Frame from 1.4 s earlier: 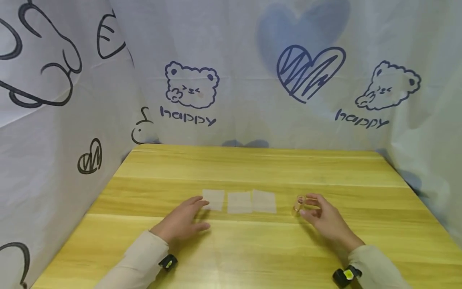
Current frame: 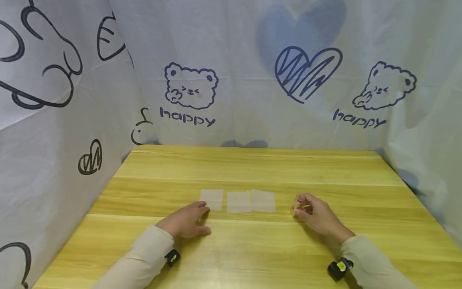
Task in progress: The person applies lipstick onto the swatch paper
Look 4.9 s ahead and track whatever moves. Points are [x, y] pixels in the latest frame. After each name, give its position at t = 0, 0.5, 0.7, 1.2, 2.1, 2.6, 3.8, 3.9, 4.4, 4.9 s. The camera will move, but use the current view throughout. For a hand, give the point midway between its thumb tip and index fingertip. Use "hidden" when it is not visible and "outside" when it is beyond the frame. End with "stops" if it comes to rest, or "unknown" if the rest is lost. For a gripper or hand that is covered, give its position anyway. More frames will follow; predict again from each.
red lipstick in metallic tube: [296, 207] [295, 206] [293, 205] [284, 208] [259, 214] [255, 215] [265, 211] [265, 211] [267, 210] [270, 204]
clear pinkish lipstick cap: [297, 201] [296, 201] [292, 200] [275, 205] [250, 214] [245, 215] [239, 210] [238, 211] [234, 212] [234, 211]
left hand: [210, 215] [210, 213] [212, 209] [225, 207] [245, 212] [246, 215] [237, 210] [237, 211] [233, 210] [233, 212]
right hand: [290, 203] [288, 201] [285, 201] [273, 208] [255, 214] [249, 213] [261, 210] [261, 211] [263, 209] [265, 204]

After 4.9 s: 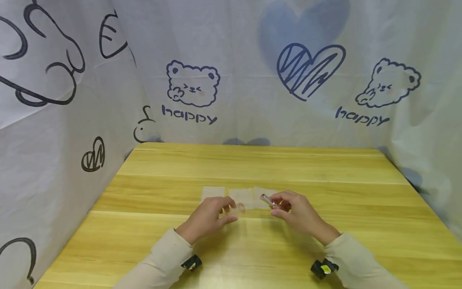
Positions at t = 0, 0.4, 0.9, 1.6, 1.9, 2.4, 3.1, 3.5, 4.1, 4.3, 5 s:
red lipstick in metallic tube: [271, 202] [275, 203] [274, 202] [272, 203] [272, 203] [269, 200] [256, 194] [254, 194] [253, 192] stops
clear pinkish lipstick cap: [236, 210] [234, 215] [231, 220] [231, 224] stops
left hand: [235, 210] [234, 216] [233, 221] [232, 224] [232, 224] [241, 202] [250, 191] [250, 188] [249, 185] stops
right hand: [266, 203] [267, 202] [266, 202] [265, 203] [265, 203] [262, 201] [254, 196] [252, 196] [251, 194] stops

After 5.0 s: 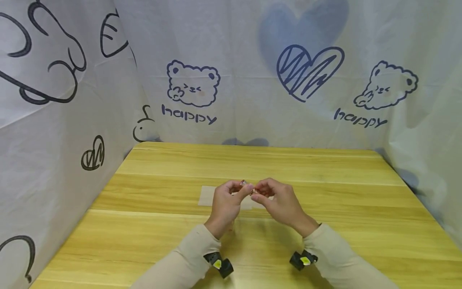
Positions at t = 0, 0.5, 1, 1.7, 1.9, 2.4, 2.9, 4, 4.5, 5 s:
red lipstick in metallic tube: [252, 189] [251, 189] [252, 188] [248, 187] [247, 187] [248, 186] [246, 185] [240, 180] [238, 181] [234, 183]
left hand: [249, 184] [249, 182] [250, 181] [242, 182] [242, 182] [245, 179] [243, 183] [203, 190] stops
right hand: [251, 191] [253, 187] [253, 184] [249, 190] [249, 190] [252, 187] [252, 185] [242, 179] [240, 181] [235, 182]

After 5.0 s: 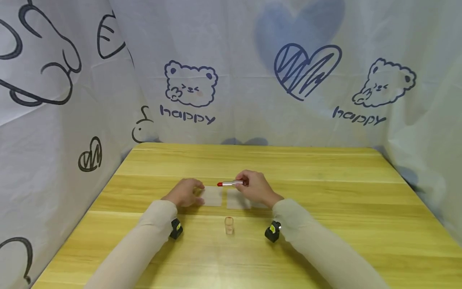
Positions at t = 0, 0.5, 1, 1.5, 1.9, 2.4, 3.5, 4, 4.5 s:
red lipstick in metallic tube: [232, 183] [228, 185] [224, 186] [224, 187] [223, 187] [222, 189] [222, 195] [222, 198] [222, 201]
right hand: [234, 181] [227, 183] [224, 183] [222, 184] [222, 184] [222, 185] [221, 190] [221, 194] [222, 197]

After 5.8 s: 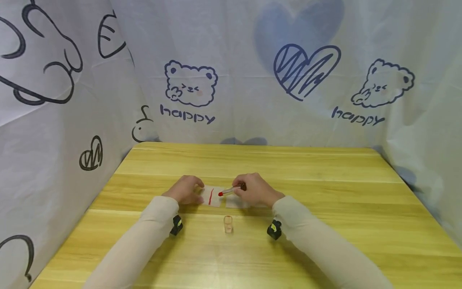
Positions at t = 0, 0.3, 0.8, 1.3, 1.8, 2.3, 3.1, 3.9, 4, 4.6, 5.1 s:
red lipstick in metallic tube: [232, 190] [238, 187] [248, 187] [249, 185] [248, 186] [247, 188] [249, 190] [249, 195] [249, 196] [249, 202] [250, 201]
left hand: [204, 191] [211, 189] [225, 192] [231, 196] stops
right hand: [231, 187] [237, 184] [247, 184] [247, 182] [246, 183] [245, 184] [246, 186] [246, 192] [247, 192] [247, 199] [248, 197]

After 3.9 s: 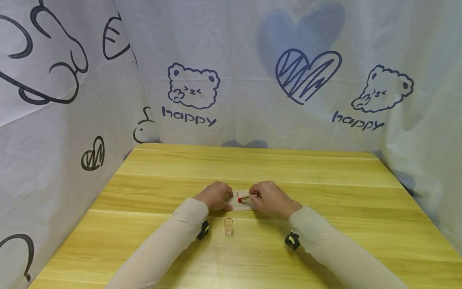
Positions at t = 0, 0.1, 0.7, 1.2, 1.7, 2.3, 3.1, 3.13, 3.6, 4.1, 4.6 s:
red lipstick in metallic tube: [250, 197] [250, 198] [250, 204] [251, 203] [255, 198] [267, 191] stops
left hand: [232, 199] [232, 199] [232, 199] [232, 199] [233, 199] [244, 197] [255, 197] stops
right hand: [247, 194] [247, 194] [247, 201] [248, 199] [253, 195] [264, 188] stops

